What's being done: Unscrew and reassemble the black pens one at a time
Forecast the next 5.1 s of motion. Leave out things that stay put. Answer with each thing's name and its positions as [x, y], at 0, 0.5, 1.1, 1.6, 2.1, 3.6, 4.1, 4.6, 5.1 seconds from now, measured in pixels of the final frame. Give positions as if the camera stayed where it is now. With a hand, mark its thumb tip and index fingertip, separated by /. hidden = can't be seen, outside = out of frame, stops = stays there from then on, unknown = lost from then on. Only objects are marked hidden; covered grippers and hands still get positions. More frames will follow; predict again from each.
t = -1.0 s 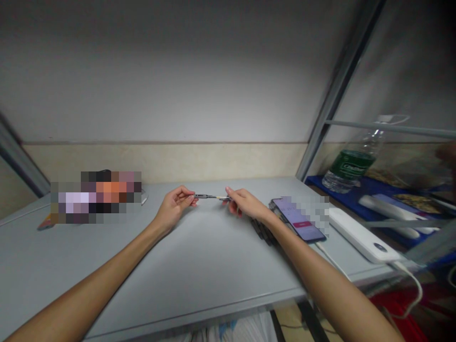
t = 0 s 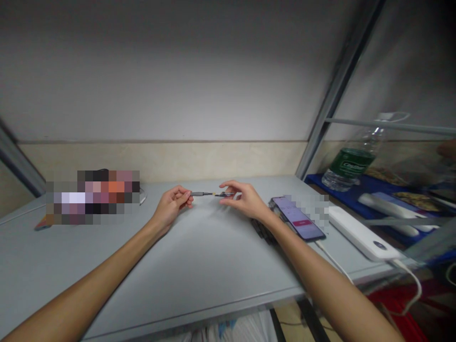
black pen: [210, 195] [213, 196] [212, 200] [224, 196] [247, 198] stops
left hand: [194, 194]/[190, 196] [198, 197]/[198, 203] [194, 200]/[198, 207] [209, 211]/[211, 217] [210, 215]/[210, 221] [208, 221]/[209, 221] stops
right hand: [221, 200]/[220, 190] [225, 191]/[225, 199] [222, 197]/[222, 207] [229, 183]/[230, 194] [255, 168]/[251, 184] [256, 173]/[259, 186] [248, 175]/[253, 189] [248, 176]/[253, 188] [245, 177]/[245, 185]

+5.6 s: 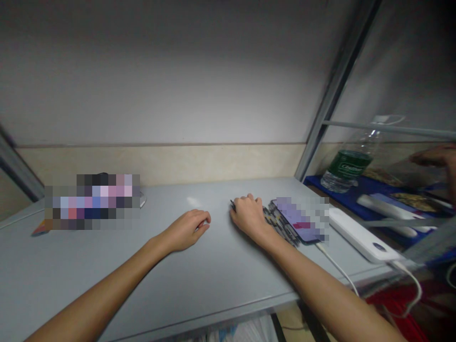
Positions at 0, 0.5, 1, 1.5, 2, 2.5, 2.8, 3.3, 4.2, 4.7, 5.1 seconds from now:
bunch of black pens: [272, 226] [266, 221] [258, 220] [255, 222] [251, 222] [255, 224] [254, 225] [240, 218] [204, 198] [202, 206] [204, 206]
left hand: [208, 225]/[209, 227] [209, 225]/[209, 227] [208, 225]/[209, 226] [208, 225]/[209, 227] [208, 226]/[209, 227] [208, 225]/[209, 226] [207, 225]/[210, 227] [208, 225]/[209, 227] [218, 224]/[218, 205] [219, 226]/[221, 208] [217, 223]/[218, 203]
right hand: [233, 209]/[236, 209] [242, 219]/[250, 207] [240, 223]/[250, 204] [242, 219]/[251, 201] [240, 223]/[253, 198] [244, 224]/[258, 202] [247, 225]/[250, 206] [243, 227]/[238, 210] [197, 205]/[201, 174] [195, 217]/[203, 176] [189, 218]/[204, 178]

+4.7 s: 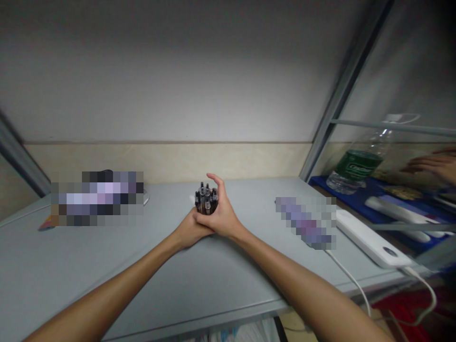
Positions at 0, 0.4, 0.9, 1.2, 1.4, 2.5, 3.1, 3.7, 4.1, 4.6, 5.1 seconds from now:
bunch of black pens: [207, 204] [208, 205] [208, 205] [206, 202] [191, 209] [176, 218] [163, 221] [164, 218] [163, 224] [160, 226] [159, 224]
black pen: hidden hidden hidden hidden hidden [199, 209] [234, 193] [233, 205] [233, 201] [229, 211] [231, 197]
left hand: [223, 225]/[225, 207] [222, 223]/[223, 202] [216, 215]/[218, 206] [206, 212]/[204, 204] [193, 214]/[190, 204] [186, 218]/[184, 204] [172, 221]/[176, 204] [189, 211]/[187, 202] [182, 201]/[173, 200] [185, 208]/[179, 200] [184, 209]/[180, 199]
right hand: [199, 216]/[208, 175] [193, 217]/[208, 177] [191, 216]/[199, 190] [197, 204]/[203, 193] [197, 208]/[207, 191] [208, 207]/[208, 206] [241, 174]/[241, 172] [235, 185]/[235, 183] [236, 184]/[236, 180] [241, 213]/[242, 208] [240, 202]/[240, 205]

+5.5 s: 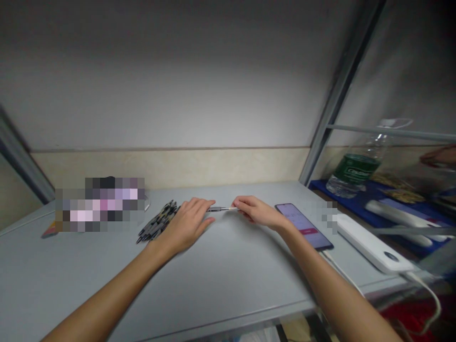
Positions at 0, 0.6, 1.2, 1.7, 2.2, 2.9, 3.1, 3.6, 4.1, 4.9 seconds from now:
black pen: [226, 208] [225, 215] [221, 205] [222, 202] [222, 204] [222, 200] [220, 199] [213, 192] [216, 195] [219, 201]
left hand: [212, 219]/[214, 205] [210, 217]/[205, 223] [205, 204]/[206, 207] [203, 201]/[202, 206] [204, 203]/[202, 205] [203, 202]/[201, 208] [200, 199]/[199, 210] [193, 195]/[192, 198] [195, 197]/[193, 199] [202, 202]/[200, 204]
right hand: [233, 203]/[235, 213] [231, 214]/[236, 223] [231, 206]/[228, 205] [235, 199]/[231, 194] [235, 198]/[235, 208] [238, 200]/[236, 195] [239, 199]/[238, 197] [248, 187]/[245, 184] [244, 188]/[242, 188] [235, 200]/[232, 198]

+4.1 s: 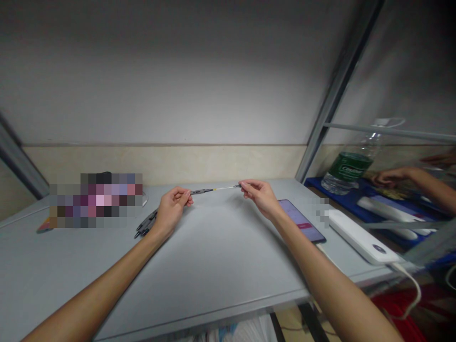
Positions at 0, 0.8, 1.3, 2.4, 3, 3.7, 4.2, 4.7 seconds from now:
black pen: [214, 190] [217, 196] [218, 194] [217, 198] [222, 196] [219, 200] [221, 202] [250, 196]
left hand: [193, 192]/[192, 195] [200, 197]/[198, 199] [201, 198]/[198, 199] [200, 199]/[197, 201] [203, 200]/[204, 207] [200, 204]/[202, 204] [203, 209]/[206, 209] [210, 218]/[210, 213]
right hand: [242, 184]/[239, 184] [232, 195]/[229, 194] [236, 191]/[232, 188] [233, 197]/[232, 198] [231, 196]/[230, 195] [231, 195]/[237, 205] [233, 195]/[241, 205] [256, 174]/[250, 179]

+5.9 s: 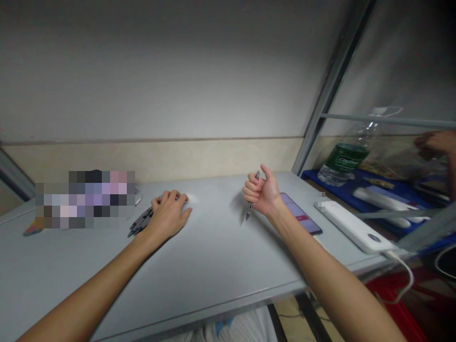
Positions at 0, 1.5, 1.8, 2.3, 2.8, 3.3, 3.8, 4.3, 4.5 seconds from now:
black pen: [252, 197] [260, 206] [260, 206] [261, 206] [262, 206] [262, 206] hidden hidden hidden
black pen: hidden hidden hidden [175, 202] [212, 216] [208, 204] [208, 194] [212, 200] [210, 201]
left hand: [190, 208]/[188, 202] [180, 204]/[176, 200] [176, 204]/[172, 203] [184, 200]/[187, 196] [210, 221]/[214, 216] [201, 211]/[210, 205] [190, 199]/[193, 193] [198, 204]/[196, 201] [196, 205]/[190, 207]
right hand: [258, 166]/[261, 184] [259, 205]/[257, 198] [251, 202]/[254, 195] [226, 207]/[225, 198] [213, 206]/[216, 227] [216, 202]/[222, 216] [226, 193]/[227, 202] [223, 197]/[228, 212] [222, 197]/[225, 211]

